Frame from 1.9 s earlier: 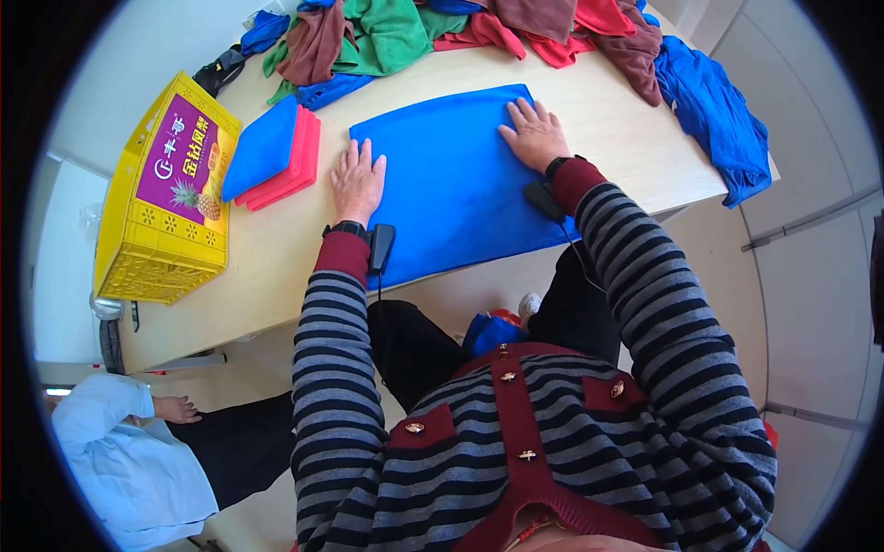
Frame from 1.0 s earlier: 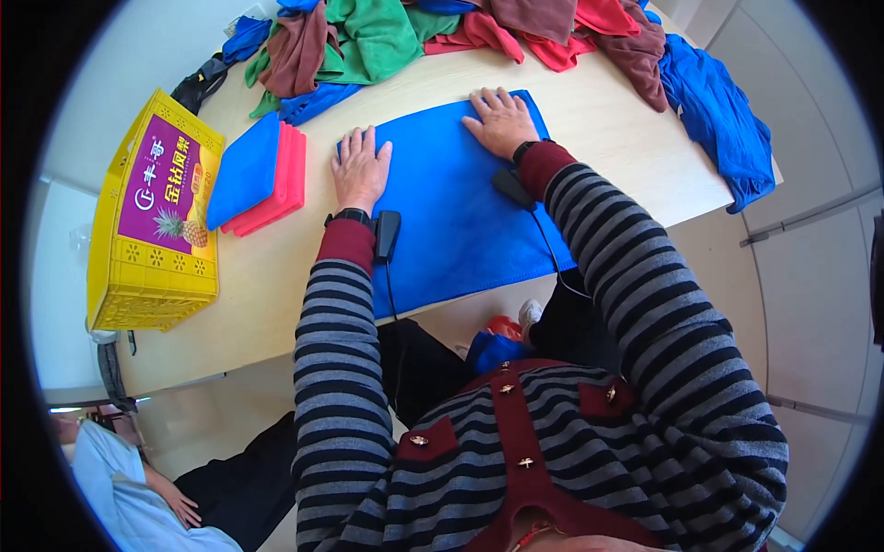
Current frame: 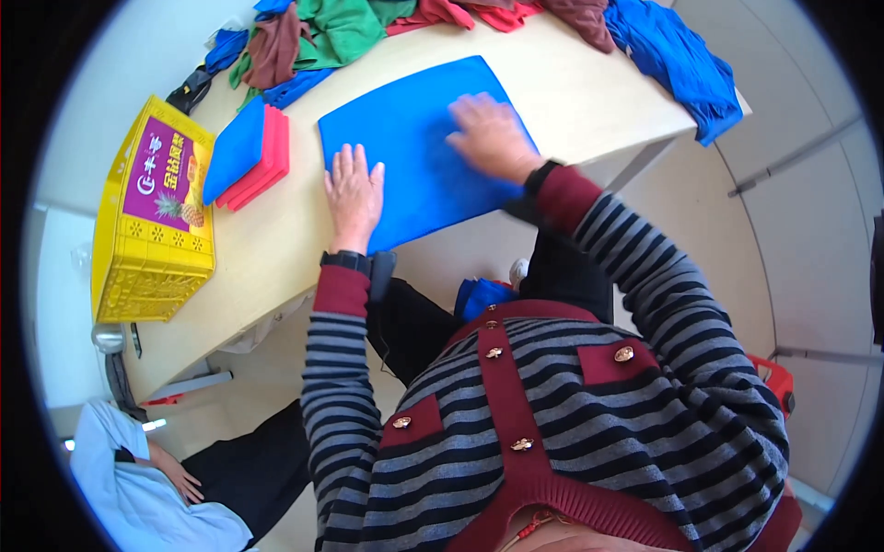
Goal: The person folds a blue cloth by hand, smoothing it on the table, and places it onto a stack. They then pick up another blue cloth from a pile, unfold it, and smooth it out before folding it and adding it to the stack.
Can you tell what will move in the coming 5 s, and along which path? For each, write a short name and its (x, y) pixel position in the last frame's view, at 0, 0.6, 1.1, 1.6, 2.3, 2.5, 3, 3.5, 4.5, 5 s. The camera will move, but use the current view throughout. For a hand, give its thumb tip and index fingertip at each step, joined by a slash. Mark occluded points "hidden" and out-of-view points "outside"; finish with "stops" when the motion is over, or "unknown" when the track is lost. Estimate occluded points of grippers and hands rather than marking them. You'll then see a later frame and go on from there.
blue cloth: (418, 149) (409, 149) (418, 145) (415, 148) (430, 151) (423, 157) (430, 158) (427, 156) (436, 157) (435, 158)
left hand: (375, 167)/(350, 147) (370, 192)/(346, 173) unknown
right hand: (454, 137)/(455, 105) (479, 148)/(481, 114) (486, 138)/(482, 106) (450, 169)/(444, 139) (456, 108)/(452, 79) (404, 112)/(407, 85) (451, 79)/(460, 58) (481, 112)/(483, 79) (552, 175)/(533, 140) (541, 184)/(525, 169)

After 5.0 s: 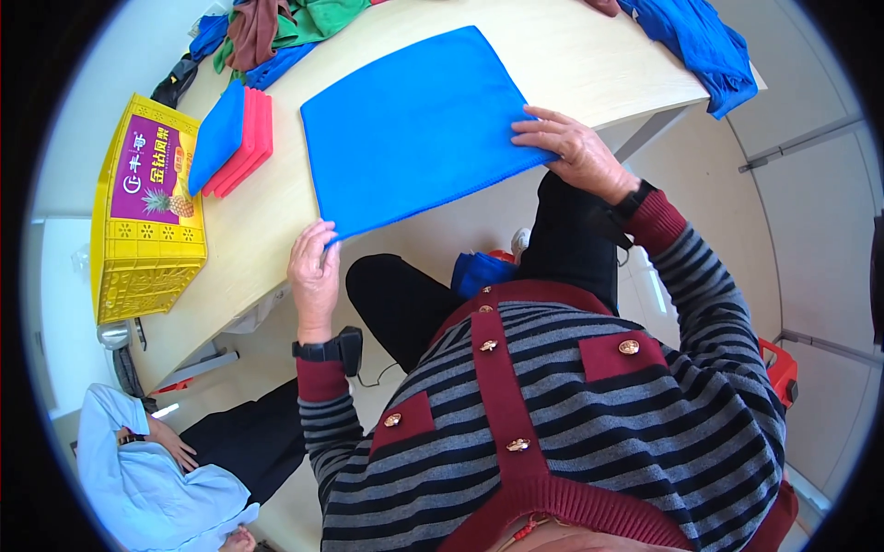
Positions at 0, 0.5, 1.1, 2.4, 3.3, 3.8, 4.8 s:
blue cloth: (417, 130) (411, 124) (412, 117) (409, 128) (415, 120) (414, 123) (400, 31)
left hand: (332, 243)/(331, 235) (299, 155)/(295, 157) (313, 145)/(309, 155) (321, 181)/(311, 190) (390, 164)/(374, 135) (366, 165)/(349, 141) (272, 27)/(261, 17)
right hand: (533, 155)/(513, 138) (496, 72)/(495, 70) (493, 64)/(504, 66) (510, 86)/(518, 83) (390, 181)/(390, 138) (510, 113)/(518, 82) outside

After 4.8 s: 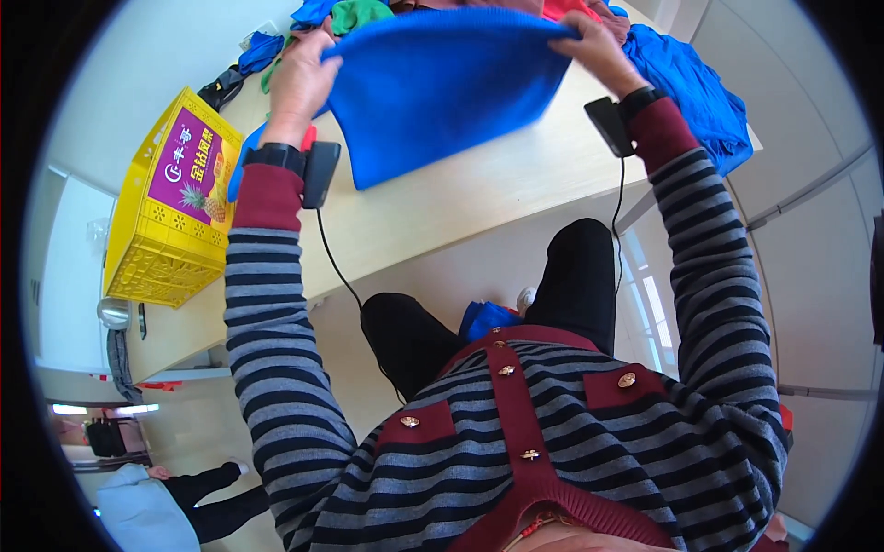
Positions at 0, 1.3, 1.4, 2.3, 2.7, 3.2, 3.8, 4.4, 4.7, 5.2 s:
blue cloth: (445, 91) (452, 161) (451, 162) (447, 162) (448, 160) (449, 157) (444, 153) (460, 149) (465, 152) (472, 151)
left hand: (340, 65)/(331, 53) (433, 250)/(437, 225) (434, 250)/(439, 224) (458, 249)/(462, 240) (467, 240)/(468, 230) (464, 221)/(459, 217) (461, 221)/(457, 216) (376, 222)/(373, 216) (367, 211)/(362, 207) (352, 154)/(352, 149)
right hand: (553, 43)/(554, 35) (494, 259)/(481, 242) (496, 255)/(483, 238) (481, 224)/(483, 215) (486, 208)/(484, 198) (485, 216)/(480, 209) (479, 222)/(478, 209) (544, 177)/(541, 170) (563, 176)/(559, 172) (568, 184)/(565, 176)

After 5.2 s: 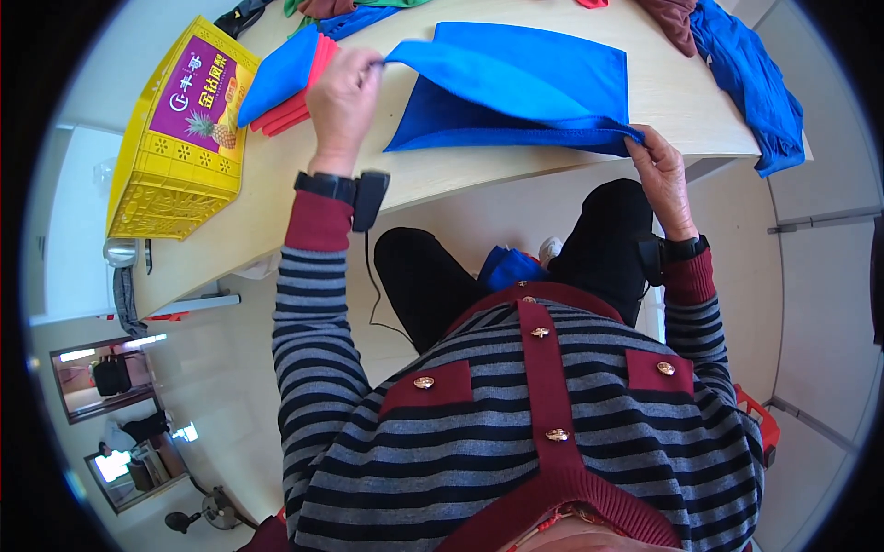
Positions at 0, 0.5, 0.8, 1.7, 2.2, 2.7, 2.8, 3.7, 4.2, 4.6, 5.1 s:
blue cloth: (522, 87) (514, 94) (513, 95) (463, 29) (447, 19) (409, 113) (433, 87) (463, 103) (473, 93) (462, 103) (478, 97)
left hand: (380, 78)/(379, 71) (387, 160)/(388, 153) (391, 172)/(391, 163) (235, 5)/outside (202, 48)/(201, 42) outside outside (415, 162)/(401, 135) (429, 159)/(413, 130) (427, 156)/(413, 125) unknown
right hand: (624, 141)/(621, 132) (619, 139)/(613, 132) (619, 144)/(613, 138) outside outside (581, 112)/(573, 109) (567, 124)/(563, 124) (555, 136)/(556, 120) (449, 138)/(455, 105) (528, 116)/(536, 87) (540, 144)/(555, 121)

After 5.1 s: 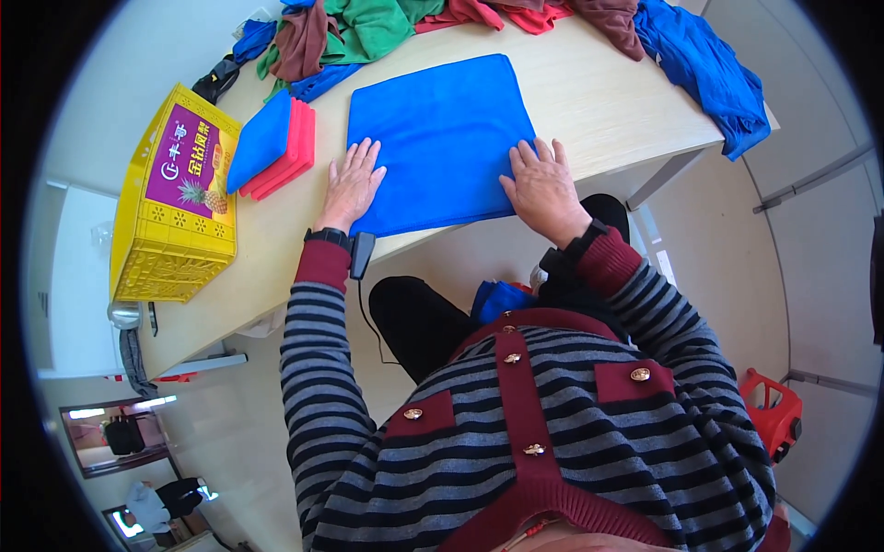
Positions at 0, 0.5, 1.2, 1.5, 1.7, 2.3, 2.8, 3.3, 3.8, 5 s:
blue cloth: (439, 141) (435, 137) (437, 138) (438, 143) (438, 145) (431, 145) (434, 144) (429, 153) (436, 151) (434, 159)
right hand: (503, 176)/(515, 151) (428, 180)/(417, 151) (515, 98)/(520, 76) (536, 151)/(543, 122) (541, 180)/(546, 152) (447, 117)/(445, 91) (447, 91)/(447, 67) (426, 88)/(428, 69) (509, 86)/(515, 62) (570, 165)/(573, 141)

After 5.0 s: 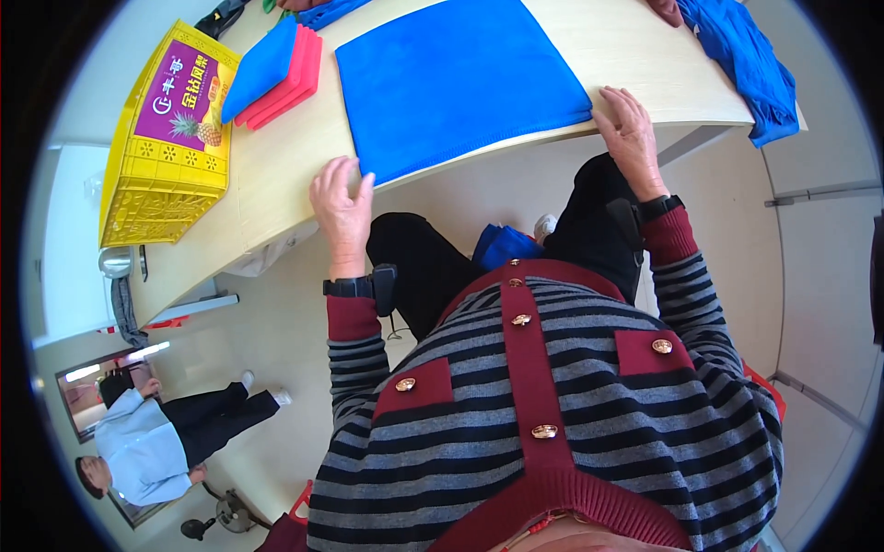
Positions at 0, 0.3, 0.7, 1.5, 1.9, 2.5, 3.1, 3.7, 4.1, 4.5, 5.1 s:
blue cloth: (453, 86) (460, 83) (469, 73) (476, 72) (471, 75) (469, 77) (462, 82) (457, 102) (447, 92) (453, 92) (446, 85)
left hand: (364, 176)/(351, 158) (368, 186)/(366, 177) (434, 149)/(432, 142) (553, 110)/(551, 110) (548, 117)/(549, 118) (519, 146)/(522, 123) (388, 186)/(382, 166) (340, 176)/(334, 169) (355, 95)/(350, 91) (371, 97)/(364, 83) (398, 112)/(386, 86)
right hand: (598, 112)/(603, 88) (585, 127)/(587, 110) (590, 129)/(592, 117) (586, 133)/(586, 117) (587, 134)/(587, 118) (565, 138)/(567, 104) (559, 134)/(544, 106) (576, 106)/(575, 102) (521, 38)/(529, 36) (495, 56)/(503, 30) (474, 82)/(484, 49)

